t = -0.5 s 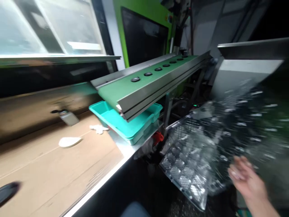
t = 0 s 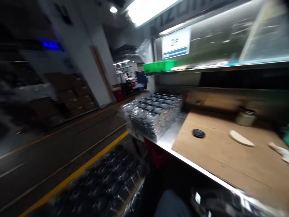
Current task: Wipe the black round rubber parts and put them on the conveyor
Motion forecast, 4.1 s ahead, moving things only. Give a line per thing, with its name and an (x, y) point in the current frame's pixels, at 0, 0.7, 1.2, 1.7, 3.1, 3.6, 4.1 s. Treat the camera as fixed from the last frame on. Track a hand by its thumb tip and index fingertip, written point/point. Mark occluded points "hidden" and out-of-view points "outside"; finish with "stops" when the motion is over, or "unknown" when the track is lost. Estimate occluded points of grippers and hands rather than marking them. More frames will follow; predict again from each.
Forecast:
clear plastic blister tray: hidden (82, 198) (101, 192) (104, 191) hidden (87, 151) (104, 182)
left hand: (203, 198)/(210, 202) outside (56, 212)/outside (59, 212)/outside unknown

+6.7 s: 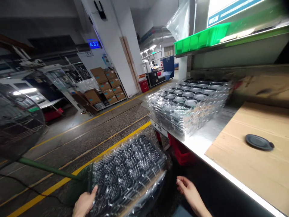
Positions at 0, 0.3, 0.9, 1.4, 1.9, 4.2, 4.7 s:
black round rubber part with tab: (259, 142) (259, 142) (259, 142) (259, 142) (259, 142) (259, 142) (267, 133)
right hand: (178, 179)/(176, 178) (178, 180)/(176, 178) (178, 180)/(176, 178) (178, 180)/(176, 178) (178, 181)/(177, 179) outside outside

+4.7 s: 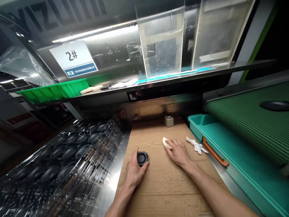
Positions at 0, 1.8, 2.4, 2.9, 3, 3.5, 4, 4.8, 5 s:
white half-round sponge pad: (167, 143) (178, 140) (171, 144) (162, 145) (164, 142) (167, 147) (167, 157) (171, 155) (163, 151)
black round rubber part with tab: (142, 159) hidden (139, 152) stops
black round rubber part: (275, 105) (225, 109) (162, 145) (159, 148) (161, 148) (159, 146) (163, 149) (163, 149) (161, 150)
left hand: (146, 162)/(139, 148) (238, 107)/(225, 105) (159, 142)/(162, 139) (159, 143)/(163, 142) (159, 143)/(164, 142) (156, 142)/(160, 140) (161, 143)/(165, 142) stops
right hand: (167, 147)/(165, 143) (174, 144)/(174, 139) (168, 147)/(167, 140) (163, 151)/(159, 145) (163, 152)/(159, 145) (167, 151)/(167, 140) (166, 152)/(164, 151) (168, 150)/(166, 149) (166, 146)/(164, 144)

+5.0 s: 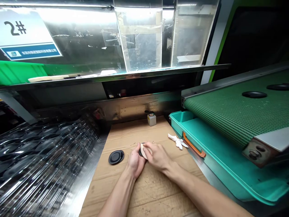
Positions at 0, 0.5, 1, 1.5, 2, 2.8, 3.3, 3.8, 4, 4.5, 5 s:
white half-round sponge pad: (144, 151) (144, 148) (147, 139) (157, 140) (157, 141) stops
black round rubber part with tab: (116, 157) (116, 157) (116, 157) (116, 157) (116, 157) (116, 157) (116, 157) (119, 157) (121, 154) (126, 164) (130, 158)
black round rubber part: (142, 151) (143, 150) (146, 148) (144, 148) (148, 147) (150, 154) (150, 163) (119, 154) (121, 152) (126, 162) (130, 156)
left hand: (142, 142)/(147, 141) (142, 142)/(146, 141) (142, 141)/(148, 140) (139, 142)/(145, 140) (156, 151)/(141, 134) (156, 153)/(154, 153) (155, 166)/(151, 156) (122, 163)/(124, 148) (126, 160)/(127, 148) (118, 156)/(132, 154) (124, 151)/(134, 149)
right hand: (148, 144)/(146, 143) (148, 145)/(146, 144) (148, 143)/(147, 137) (158, 138)/(158, 135) (158, 139)/(157, 136) (157, 140)/(157, 138) stops

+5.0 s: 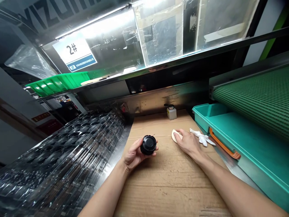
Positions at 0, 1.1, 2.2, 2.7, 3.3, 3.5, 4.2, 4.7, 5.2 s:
white half-round sponge pad: (175, 136) (173, 133) hidden (162, 134) (164, 135) (169, 134) (170, 134) (165, 132) (165, 143)
black round rubber part with tab: (149, 145) (145, 130) stops
black round rubber part: (149, 143) hidden hidden (135, 166) stops
black round rubber part: outside outside (183, 125) (162, 140) (162, 140) (163, 139) (163, 140) (165, 140) (162, 141)
left hand: (143, 138)/(152, 138) (144, 162)/(144, 145) (189, 120)/(186, 115) (158, 132)/(165, 131) (159, 134)/(166, 133) (158, 134)/(164, 132) (157, 134)/(163, 133) (161, 132)/(167, 134) (158, 133)/(164, 133)
right hand: (176, 133)/(176, 131) (176, 131)/(177, 131) (180, 128)/(180, 129) (164, 137)/(165, 130) (165, 137)/(167, 130) (168, 134)/(168, 128) (169, 135)/(168, 131) (167, 135)/(166, 129) (167, 138)/(165, 134)

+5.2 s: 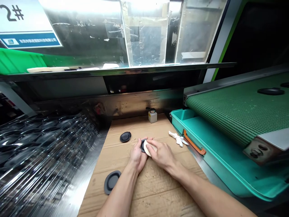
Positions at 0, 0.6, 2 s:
white half-round sponge pad: (148, 148) (156, 147) (151, 141)
right hand: (150, 142)/(148, 137) (153, 144)/(151, 143) (153, 136)/(151, 134)

